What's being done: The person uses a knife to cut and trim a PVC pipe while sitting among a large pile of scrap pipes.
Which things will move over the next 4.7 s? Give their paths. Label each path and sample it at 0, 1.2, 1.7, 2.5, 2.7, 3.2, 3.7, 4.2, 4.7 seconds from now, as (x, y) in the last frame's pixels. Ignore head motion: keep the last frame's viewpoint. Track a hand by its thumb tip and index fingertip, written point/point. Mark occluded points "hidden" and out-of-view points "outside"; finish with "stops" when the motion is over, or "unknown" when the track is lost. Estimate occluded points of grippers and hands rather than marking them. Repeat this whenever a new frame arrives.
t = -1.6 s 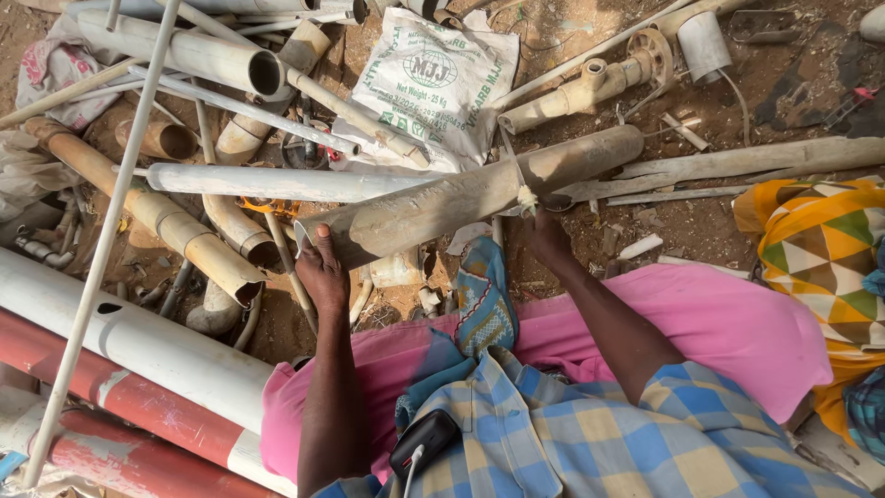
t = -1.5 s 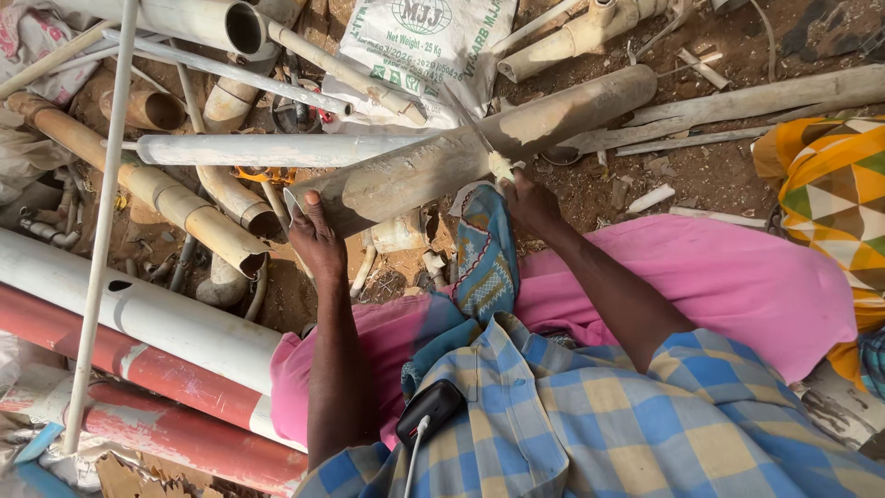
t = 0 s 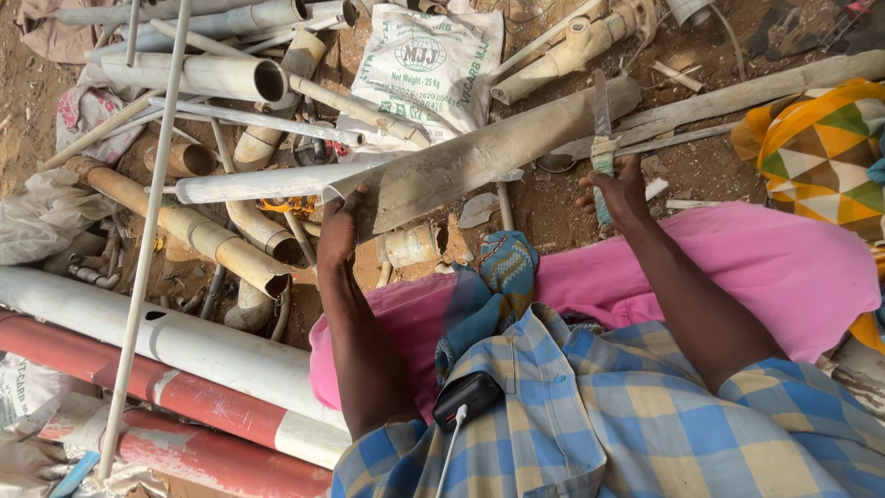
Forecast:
knife with cloth-wrapped green handle: (603, 141) (524, 168) (508, 168) (536, 174) (522, 156) (524, 120) (533, 64) (526, 164) (511, 30)
left hand: (357, 186)/(368, 193) (345, 206)/(351, 204) (331, 202)/(342, 200) (337, 203)/(349, 228) (347, 200)/(355, 237) (349, 195)/(364, 229) (351, 196)/(364, 230) (350, 197)/(362, 237) (344, 185)/(361, 218)
right hand: (590, 166)/(609, 154) (521, 196)/(528, 187) (511, 201)/(516, 187) (527, 203)/(535, 191) (527, 180)/(537, 165) (536, 157)/(531, 170) (540, 127)/(529, 135) (520, 178)/(515, 182) (522, 84)/(509, 87)

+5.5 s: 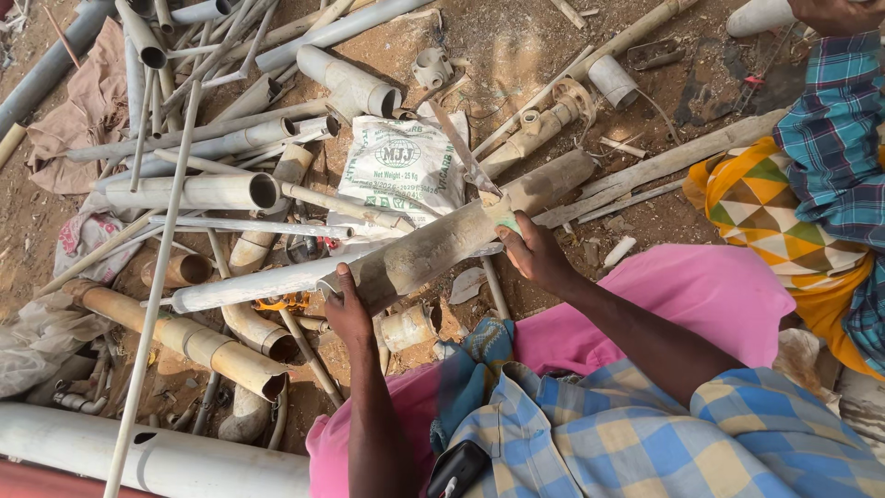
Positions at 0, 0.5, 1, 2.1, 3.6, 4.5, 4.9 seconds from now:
knife with cloth-wrapped green handle: (484, 187) (479, 242) (505, 169) (468, 231) (528, 18) hidden hidden
left hand: (340, 266)/(356, 302) (337, 266)/(356, 303) (332, 266)/(353, 304) (332, 269)/(352, 308) (339, 268)/(357, 294) (348, 264)/(346, 277) (341, 262)/(350, 290)
right hand: (502, 234)/(500, 233) (498, 270)/(502, 265) (513, 219)/(511, 211) (489, 264)/(493, 262) (517, 118)/(527, 90) outside (666, 131)/(663, 142)

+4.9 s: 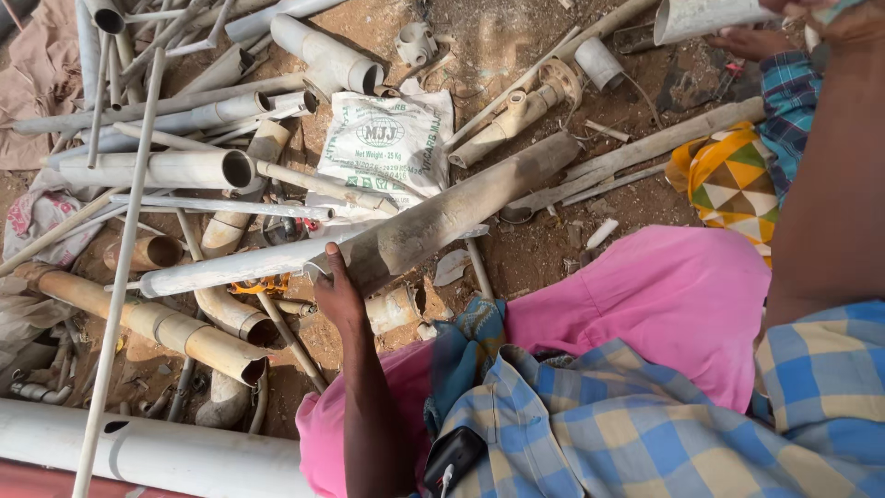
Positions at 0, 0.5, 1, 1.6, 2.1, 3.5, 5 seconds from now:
knife with cloth-wrapped green handle: hidden (504, 198) (468, 220) (469, 224) (479, 207) (667, 150) (441, 249)
left hand: (331, 245)/(341, 274) (325, 253)/(356, 259) (333, 254)/(340, 270) (315, 254)/(324, 272) (329, 248)/(328, 261) (341, 249)/(354, 256) (327, 256)/(343, 271)
right hand: (667, 104)/(662, 116) (516, 216)/(512, 222) (482, 240)/(479, 248) (485, 231)/(483, 244) (499, 241)/(493, 241) (598, 164)/(592, 145) (478, 275)/(475, 259)

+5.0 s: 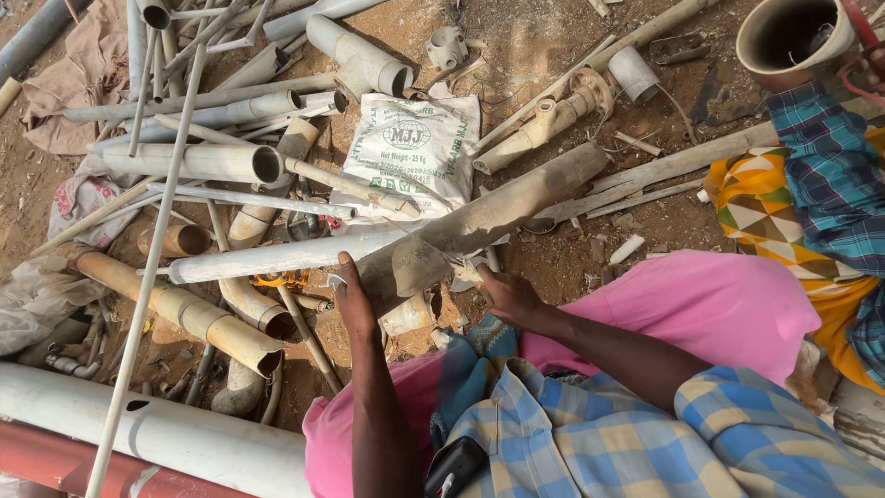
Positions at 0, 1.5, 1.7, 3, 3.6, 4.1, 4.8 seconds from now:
dirty grey-brown PVC pipe: (473, 224) (479, 231) (488, 214) (477, 231) (476, 229) (474, 242) (469, 235)
knife with cloth-wrapped green handle: (456, 264) (503, 227) (457, 242) (502, 208) (470, 250) (494, 249) (449, 268)
left hand: (342, 264)/(357, 278) (351, 273)/(371, 282) (355, 265)/(389, 271) (343, 269)/(351, 276) (338, 267)/(347, 278) (341, 279)/(353, 286) (340, 262)/(343, 260)
right hand: (491, 294)/(489, 277) (511, 260)/(513, 246) (496, 278)/(495, 262) (513, 247)/(513, 242) (501, 280)/(502, 255) (507, 278)/(511, 258) (481, 288)/(480, 268)

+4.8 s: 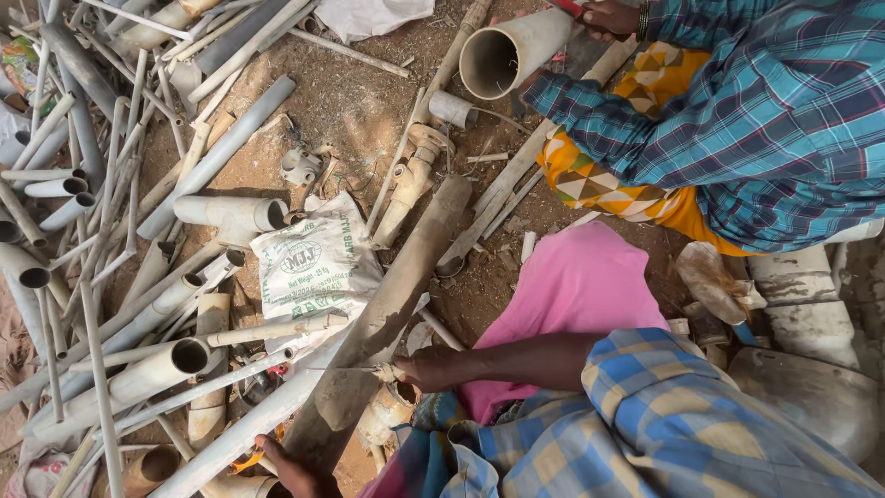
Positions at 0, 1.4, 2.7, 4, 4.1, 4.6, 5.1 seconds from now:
dirty grey-brown PVC pipe: (373, 332) (364, 325) (369, 307) (380, 320) stops
knife with cloth-wrapped green handle: (376, 369) (380, 358) (384, 316) (404, 319) stops
left hand: (259, 439)/(271, 429) (282, 442)/(314, 421) (269, 435)/(303, 412) (271, 433)/(311, 420) (268, 435)/(300, 425) (270, 438)/(290, 433) (274, 436)/(299, 430)
right hand: (413, 369)/(404, 351) (423, 360)/(412, 341) (421, 328)/(416, 313) (430, 334)/(432, 319) (429, 333)/(432, 322) stops

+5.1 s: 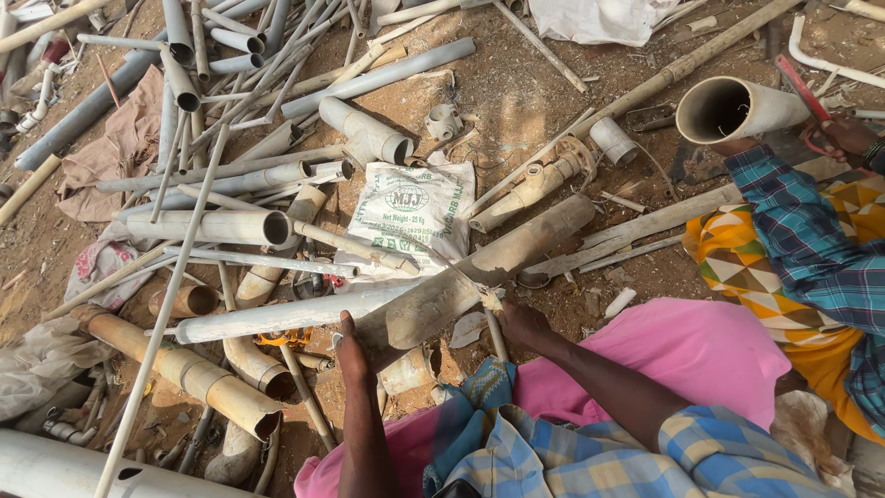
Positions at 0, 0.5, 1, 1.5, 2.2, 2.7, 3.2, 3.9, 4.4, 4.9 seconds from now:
dirty grey-brown PVC pipe: (470, 277) (470, 276) (468, 275) (470, 271) (467, 271) (475, 255) (479, 256) (475, 266) (479, 269) (484, 263)
knife with cloth-wrapped green handle: (481, 289) (482, 289) (482, 289) (482, 288) (533, 177) (671, 185) (585, 170) (508, 226) (496, 243) (674, 194)
left hand: (343, 316)/(356, 325) (345, 317)/(358, 324) (344, 316)/(352, 326) (344, 314)/(351, 323) (344, 306)/(357, 313) (345, 305)/(363, 309) (351, 306)/(358, 313) (353, 306)/(374, 313) (353, 306)/(372, 315) (356, 305)/(367, 310)
right hand: (500, 314)/(507, 311) (499, 313)/(505, 312) (500, 314)/(507, 314) (499, 311)/(504, 310) (552, 228)/(545, 212) (628, 227)/(627, 200) (582, 211)/(579, 190) (539, 253)/(531, 244) (528, 266)/(519, 256) (628, 224)/(625, 198)

